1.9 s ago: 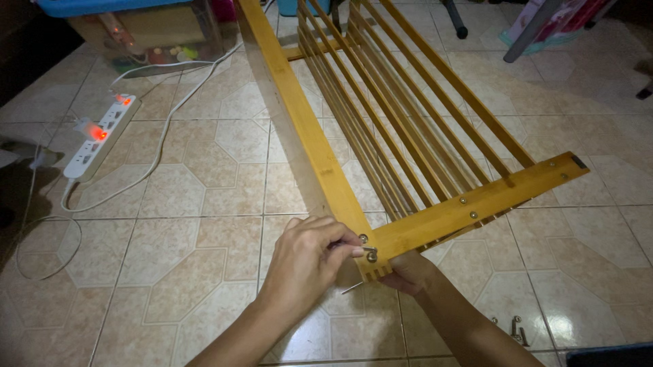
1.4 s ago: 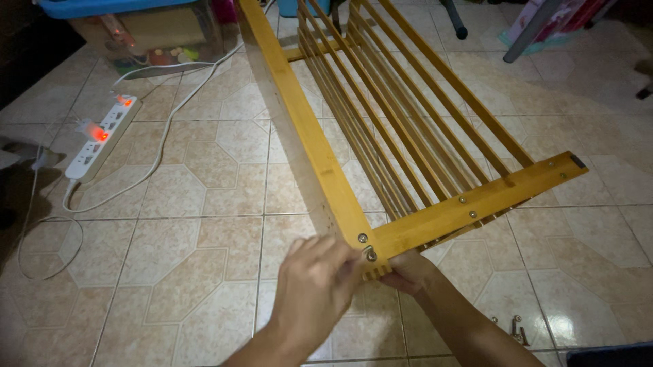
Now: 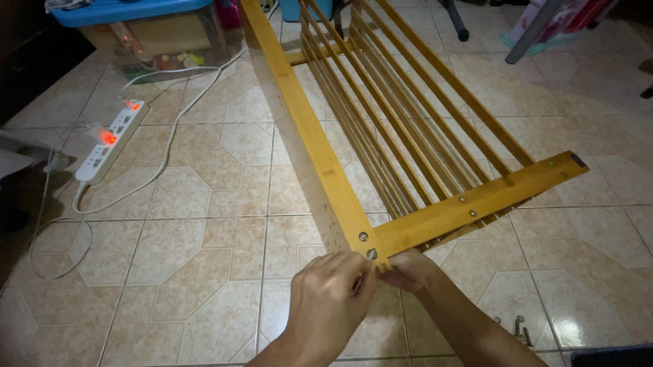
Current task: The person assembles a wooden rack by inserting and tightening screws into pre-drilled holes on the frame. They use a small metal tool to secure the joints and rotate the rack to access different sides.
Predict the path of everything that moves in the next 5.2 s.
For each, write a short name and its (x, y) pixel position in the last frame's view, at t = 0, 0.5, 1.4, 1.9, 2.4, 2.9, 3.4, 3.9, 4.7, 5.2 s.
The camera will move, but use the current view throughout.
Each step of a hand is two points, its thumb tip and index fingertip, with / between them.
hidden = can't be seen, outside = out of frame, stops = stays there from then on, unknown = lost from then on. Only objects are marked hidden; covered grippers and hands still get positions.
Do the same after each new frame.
metal hex key: (367, 258) (366, 250) hidden hidden (339, 119) stops
left hand: (372, 271)/(364, 274) (352, 252)/(365, 248) (383, 238)/(369, 237) (374, 176)/(376, 171) (355, 142)/(357, 140) (376, 228)/(373, 196) (374, 261)/(369, 206) (374, 258)/(366, 211) (375, 258)/(364, 213) (376, 262)/(364, 217)
right hand: (374, 259)/(364, 249) (371, 250)/(361, 245) (370, 259)/(362, 242) (374, 255)/(371, 250) (373, 257)/(361, 251) (368, 250)/(362, 242) (366, 248)/(361, 247) (375, 246)/(365, 239) (375, 234)/(360, 239) (370, 243)/(355, 234)

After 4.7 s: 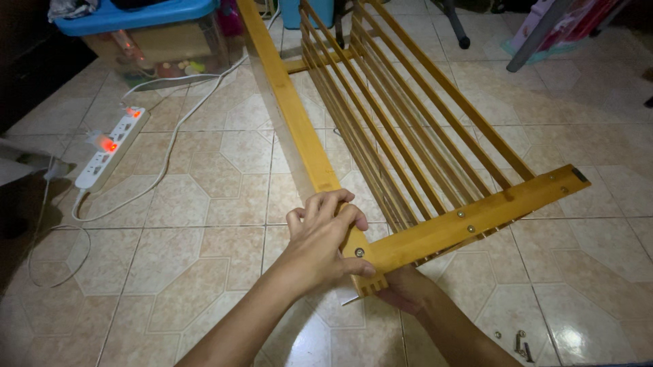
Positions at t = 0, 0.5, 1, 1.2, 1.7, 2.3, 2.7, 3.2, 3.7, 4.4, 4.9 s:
right hand: (371, 250)/(356, 254) (365, 260)/(350, 250) (366, 258)/(353, 250) (364, 259)/(356, 250) (364, 264)/(355, 249) (372, 258)/(358, 250) (374, 265)/(362, 257) (377, 265)/(363, 252) (376, 268)/(364, 256) (375, 280)/(367, 266) (379, 275)/(370, 265)

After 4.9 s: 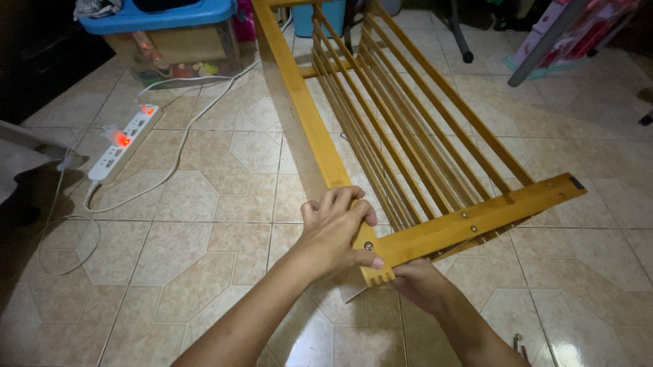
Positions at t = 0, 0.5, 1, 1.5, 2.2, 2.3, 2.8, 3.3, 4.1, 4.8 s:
wooden slatted rack: (395, 147) (397, 147) (396, 147) (394, 146) (385, 140) (384, 137) (390, 122) (384, 109) (384, 107) (388, 132)
metal hex key: (343, 135) (343, 135) (343, 135) (343, 135) (343, 135) (343, 135) hidden hidden hidden (427, 181)
left hand: (380, 274)/(369, 228) (381, 274)/(370, 228) (381, 273)/(371, 227) (377, 272)/(367, 223) (353, 174)/(357, 171) (362, 173)/(364, 168) (351, 112)/(349, 112) (345, 94)/(339, 100) (344, 80)/(343, 79) (431, 168)/(434, 161)
right hand: (382, 275)/(374, 266) (386, 270)/(375, 260) (387, 271)/(375, 258) (386, 276)/(378, 262) (424, 191)/(429, 172) (433, 187)/(435, 175) (371, 140)/(369, 135) (345, 147)/(341, 143) (339, 137)/(342, 130) (436, 191)/(443, 185)

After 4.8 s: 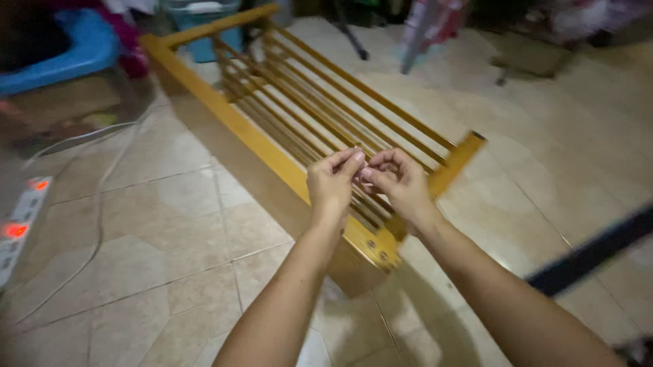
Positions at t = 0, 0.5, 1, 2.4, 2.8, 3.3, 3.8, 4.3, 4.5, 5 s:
wooden slatted rack: (318, 133) (318, 133) (340, 147) (343, 150) stops
metal hex key: (361, 166) (373, 229) (367, 240) (363, 245) (362, 245) (364, 244) (352, 239) (355, 231) (357, 229) (372, 220)
left hand: (359, 155)/(358, 149) (369, 231)/(367, 228) (360, 241)/(357, 238) (345, 265)/(357, 252) (339, 260)/(353, 249) (359, 262)/(358, 261) (348, 222)/(319, 232) (365, 234)/(343, 245) (365, 235)/(346, 244) (369, 237)/(363, 236)
right hand: (369, 172)/(372, 165) (398, 247)/(385, 245) (370, 242)/(355, 239) (349, 252)/(343, 245) (351, 250)/(346, 246) (353, 249)/(342, 243) (352, 246)/(339, 241) (352, 250)/(344, 243) (354, 249)/(341, 242) (355, 249)/(340, 236)

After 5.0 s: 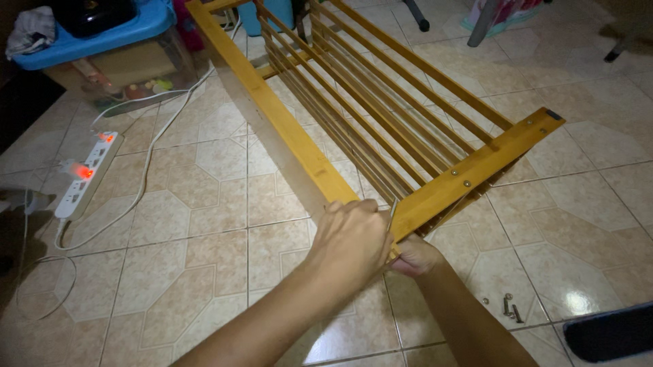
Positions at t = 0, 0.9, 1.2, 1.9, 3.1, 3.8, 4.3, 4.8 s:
metal hex key: (392, 214) (412, 223) (411, 222) (442, 232) (376, 195) (373, 198) (385, 213) (379, 242)
left hand: (387, 234)/(380, 232) (388, 247)/(405, 233) (387, 245)/(401, 231) (445, 242)/(444, 231) (366, 206)/(368, 199) (363, 210)/(367, 202) (372, 217)/(375, 212) (362, 231)/(379, 229)
right hand: (380, 246)/(369, 227) (375, 241)/(360, 229) (376, 242)/(360, 230) (494, 278)/(486, 275) (405, 232)/(393, 221) (369, 225)/(358, 221) stops

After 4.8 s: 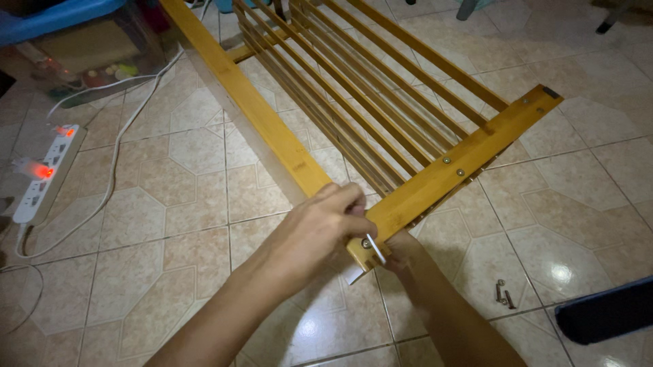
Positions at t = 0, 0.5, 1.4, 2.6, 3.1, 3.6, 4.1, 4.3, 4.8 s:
metal hex key: (374, 248) (370, 221) (360, 252) (353, 223) (351, 212) (349, 199) (372, 196) stops
left hand: (355, 236)/(373, 233) (342, 226)/(359, 216) (346, 229)/(364, 232) (338, 212)/(350, 220) (354, 224)/(354, 217) (360, 219)/(350, 178) (364, 221)/(366, 187) (367, 218)/(365, 187) (365, 220)/(366, 194)
right hand: (362, 222)/(351, 223) (362, 220)/(350, 222) (361, 227)/(355, 227) (364, 223)/(352, 225) (364, 223)/(352, 219) (363, 215)/(343, 213) (352, 219)/(333, 190) (353, 218)/(332, 200) (353, 222)/(335, 196)

